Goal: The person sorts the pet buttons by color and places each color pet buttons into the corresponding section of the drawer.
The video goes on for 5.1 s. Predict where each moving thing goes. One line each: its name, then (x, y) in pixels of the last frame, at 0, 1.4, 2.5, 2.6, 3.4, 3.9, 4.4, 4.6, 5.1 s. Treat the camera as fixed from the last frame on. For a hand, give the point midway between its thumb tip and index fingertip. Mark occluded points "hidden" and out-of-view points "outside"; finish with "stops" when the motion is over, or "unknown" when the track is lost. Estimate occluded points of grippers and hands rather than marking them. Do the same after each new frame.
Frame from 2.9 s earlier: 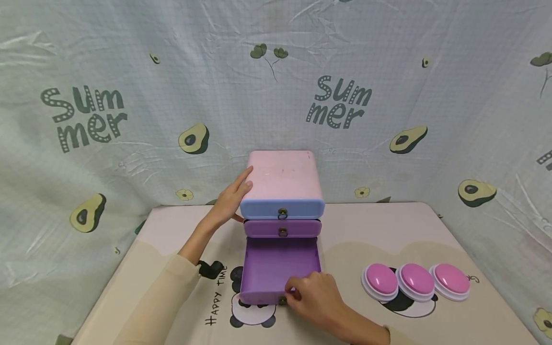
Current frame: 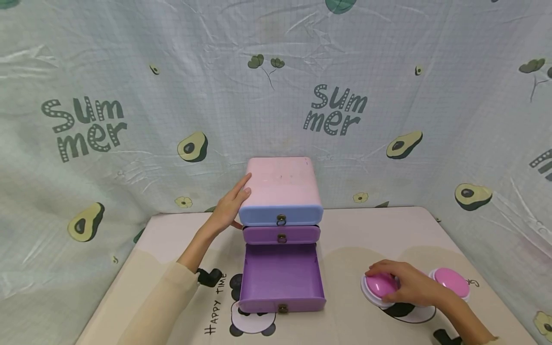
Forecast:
pink pet button with white base: (380, 287) (341, 266) (267, 278) stops
right hand: (369, 288) (332, 266) (259, 281) stops

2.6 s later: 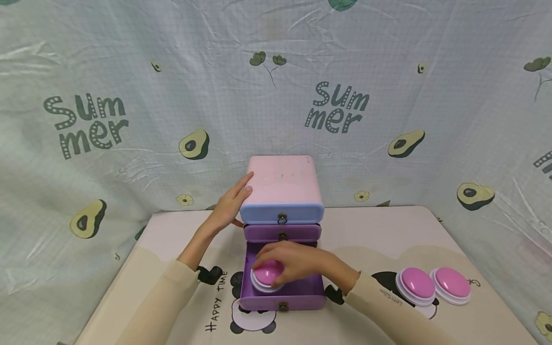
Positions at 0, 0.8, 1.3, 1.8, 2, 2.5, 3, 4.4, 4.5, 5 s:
right hand: (259, 278) (260, 276) (261, 278) (262, 277) (262, 277) (262, 277) (278, 267) (392, 267) (395, 270) (404, 283)

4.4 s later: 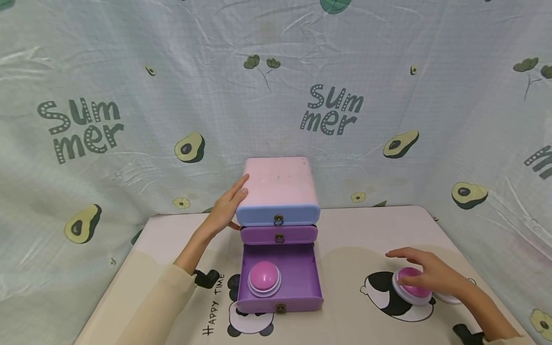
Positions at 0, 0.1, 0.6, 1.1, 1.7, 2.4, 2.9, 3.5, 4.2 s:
pink pet button with white base: (412, 285) (412, 285) (412, 285) (411, 284) (388, 266) (339, 250) (327, 255) (310, 259) (297, 268)
right hand: (388, 267) (391, 270) (400, 283) (401, 282) (377, 265) (329, 250) (316, 255) (301, 260) (289, 270)

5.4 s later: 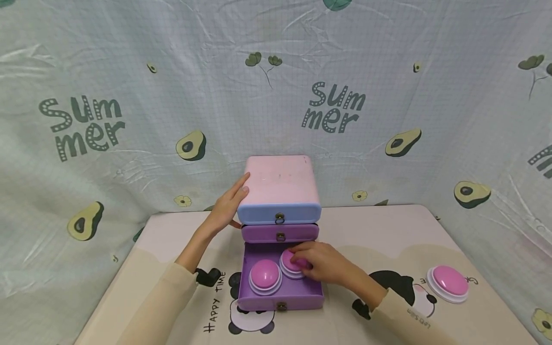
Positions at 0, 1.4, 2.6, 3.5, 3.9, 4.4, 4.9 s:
pink pet button with white base: (448, 284) (448, 284) (448, 284) (448, 283) (448, 284) (430, 272) (384, 257)
right hand: (293, 265) (300, 259) (398, 257) (436, 281) (437, 283) (420, 269) (376, 258)

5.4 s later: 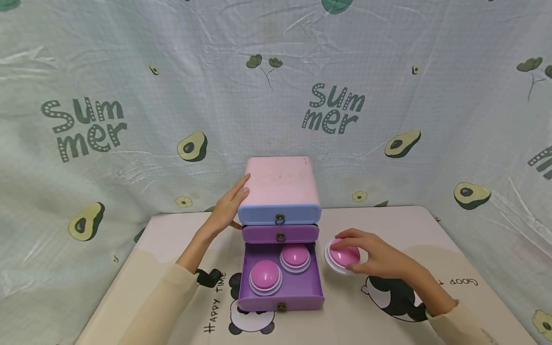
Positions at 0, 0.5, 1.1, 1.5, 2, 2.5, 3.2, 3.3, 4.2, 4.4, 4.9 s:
pink pet button with white base: (343, 256) (314, 269) (305, 277) (302, 276) (300, 277) stops
right hand: (336, 258) (306, 270) (294, 276) (293, 276) (293, 278) (295, 278) (294, 281) (294, 282) (292, 277) (290, 279) (294, 295)

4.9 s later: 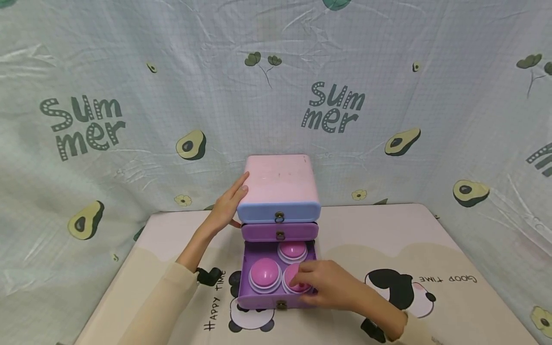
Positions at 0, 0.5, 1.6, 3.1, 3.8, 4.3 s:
purple plastic drawer: (281, 281) (281, 281) (281, 281) (280, 259) (279, 253) (279, 251)
right hand: (293, 294) (286, 304) (283, 311) (276, 273) (273, 261) (272, 255)

